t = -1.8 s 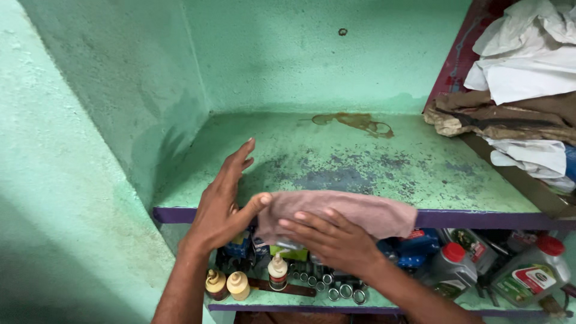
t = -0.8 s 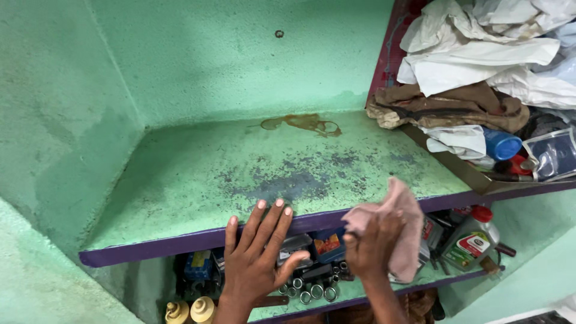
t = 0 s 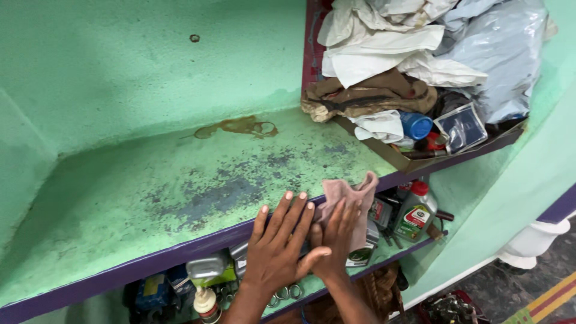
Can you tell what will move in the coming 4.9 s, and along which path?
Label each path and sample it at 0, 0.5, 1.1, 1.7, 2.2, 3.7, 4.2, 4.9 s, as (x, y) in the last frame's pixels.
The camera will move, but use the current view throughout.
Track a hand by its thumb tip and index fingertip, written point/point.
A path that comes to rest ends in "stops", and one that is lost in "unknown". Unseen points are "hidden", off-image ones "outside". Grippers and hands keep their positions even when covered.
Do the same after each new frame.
pink cleaning cloth: (347, 205) (379, 195) (413, 183) (428, 182) (463, 165) (453, 165) (401, 200) (388, 197)
left hand: (328, 250)/(309, 205) (369, 238)/(351, 195) (385, 219)/(380, 192) (398, 202)/(399, 189) (409, 204)/(403, 195) (408, 209)/(393, 214) (413, 219)/(405, 225) (374, 214)/(360, 233)
right hand: (314, 226)/(344, 201) (332, 224)/(360, 199) (411, 183)/(419, 175) (424, 184)/(426, 171) (462, 163)/(464, 158) (449, 161)/(454, 157) (430, 219)/(408, 199) (373, 218)/(380, 181)

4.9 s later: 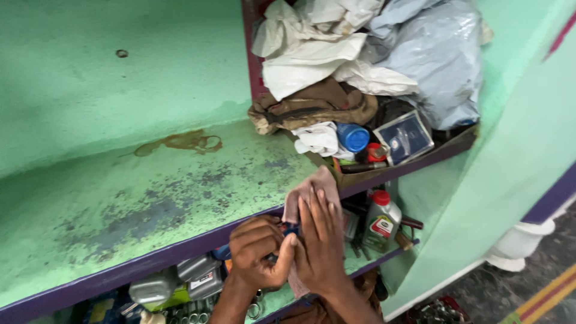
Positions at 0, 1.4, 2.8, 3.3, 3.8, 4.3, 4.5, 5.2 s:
pink cleaning cloth: (311, 212) (263, 168) (244, 174) (232, 136) (219, 178) (222, 157) (219, 148) (205, 137)
left hand: (291, 231)/(277, 252) (215, 201)/(209, 191) (211, 200)/(210, 185) (178, 159)/(171, 149) (180, 180)/(167, 179) (215, 187)/(211, 154) (217, 169)/(214, 143) (220, 147)/(215, 134)
right hand: (296, 234)/(305, 195) (238, 147)/(240, 127) (294, 193)/(276, 166) (258, 112)/(259, 106) (234, 136)/(252, 139) (211, 167)/(227, 142) (214, 155)/(228, 132) (212, 152)/(212, 124)

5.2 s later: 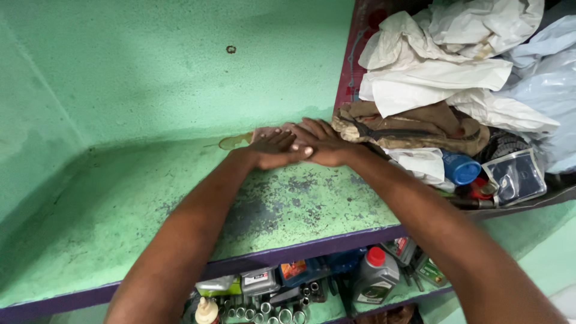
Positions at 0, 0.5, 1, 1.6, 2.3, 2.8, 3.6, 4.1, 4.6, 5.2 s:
pink cleaning cloth: (292, 139) (307, 189) (296, 194) (271, 142) (281, 191) (259, 177) (242, 172) (257, 221) (218, 172) (210, 168)
left hand: (310, 152)/(297, 135) (293, 205)/(289, 176) (252, 208)/(244, 175) (253, 211)/(241, 184) (249, 199)/(235, 168) (208, 210)/(194, 184) (203, 204)/(183, 179) (194, 201)/(180, 180) (138, 216)/(121, 193) (137, 211)/(117, 189)
right hand: (294, 154)/(294, 124) (298, 204)/(299, 173) (269, 217)/(256, 187) (249, 151)/(244, 132) (246, 210)/(240, 177) (223, 195)/(218, 166) (213, 179)/(211, 156) (206, 243)/(204, 201) (181, 186)/(183, 159) (171, 178)/(179, 150)

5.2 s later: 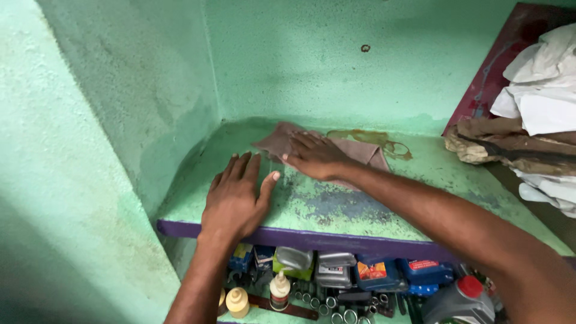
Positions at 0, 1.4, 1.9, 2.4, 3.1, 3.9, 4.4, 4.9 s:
pink cleaning cloth: (322, 155) (270, 133) (257, 151) (266, 183) (281, 204) (267, 142) (268, 144) (298, 195)
left hand: (275, 176)/(255, 155) (251, 168)/(236, 151) (259, 170)/(238, 144) (212, 155)/(213, 133) (219, 160)/(215, 145) (230, 175)/(214, 143) (241, 169)/(209, 141) (244, 173)/(215, 143)
right hand: (286, 157)/(291, 134) (236, 137)/(230, 124) (236, 176)/(227, 165) (209, 211)/(208, 199) (253, 235)/(234, 206) (225, 146)/(216, 137) (228, 150)/(220, 133) (259, 214)/(247, 186)

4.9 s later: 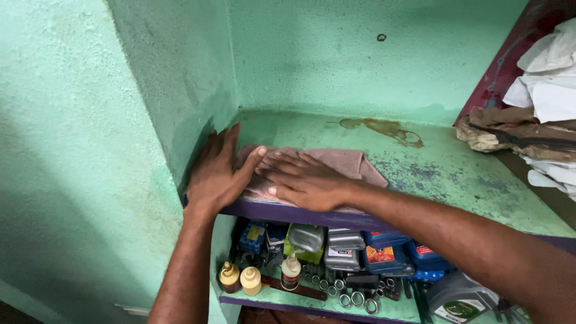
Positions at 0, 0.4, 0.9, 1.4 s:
pink cleaning cloth: (311, 176) (306, 149) (303, 123) (330, 176)
left hand: (261, 152)/(233, 125) (273, 167)/(245, 130) (276, 163)/(240, 136) (273, 163)/(238, 134)
right hand: (274, 192)/(261, 167) (267, 158)/(261, 140) (266, 126)/(259, 115) (293, 190)/(284, 166)

